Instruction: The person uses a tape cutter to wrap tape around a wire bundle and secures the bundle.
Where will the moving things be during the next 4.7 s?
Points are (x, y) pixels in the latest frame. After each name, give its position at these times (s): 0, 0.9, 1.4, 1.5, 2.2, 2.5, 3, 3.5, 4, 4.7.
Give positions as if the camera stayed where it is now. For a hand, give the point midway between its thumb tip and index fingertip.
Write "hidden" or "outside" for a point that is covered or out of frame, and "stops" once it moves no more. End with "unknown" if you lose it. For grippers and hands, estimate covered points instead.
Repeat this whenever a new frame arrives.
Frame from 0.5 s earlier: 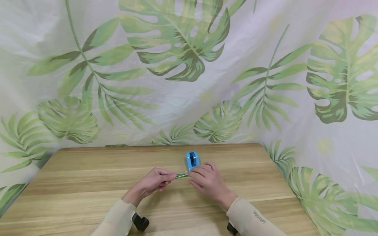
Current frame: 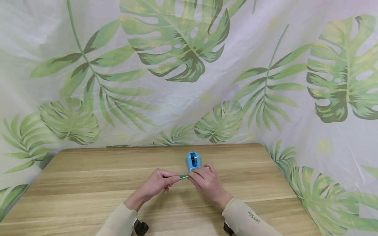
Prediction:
green and yellow wire bundle: (184, 177) (185, 183) (182, 183) (182, 183) (183, 183) (182, 183) (181, 180) (178, 180) (173, 176) (156, 168)
left hand: (174, 178) (175, 183) (174, 183) (173, 183) (170, 185) (169, 185) (166, 181) (158, 176) (151, 173) (137, 166)
right hand: (181, 174) (182, 188) (181, 186) (180, 186) (181, 184) (185, 186) (184, 181) (182, 180) (185, 175) (196, 174)

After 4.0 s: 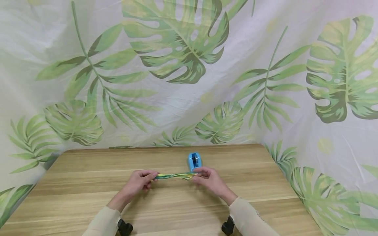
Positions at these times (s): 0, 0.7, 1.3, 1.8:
green and yellow wire bundle: (174, 176) (158, 168) stops
left hand: (152, 173) (139, 167) stops
right hand: (186, 175) (197, 175) stops

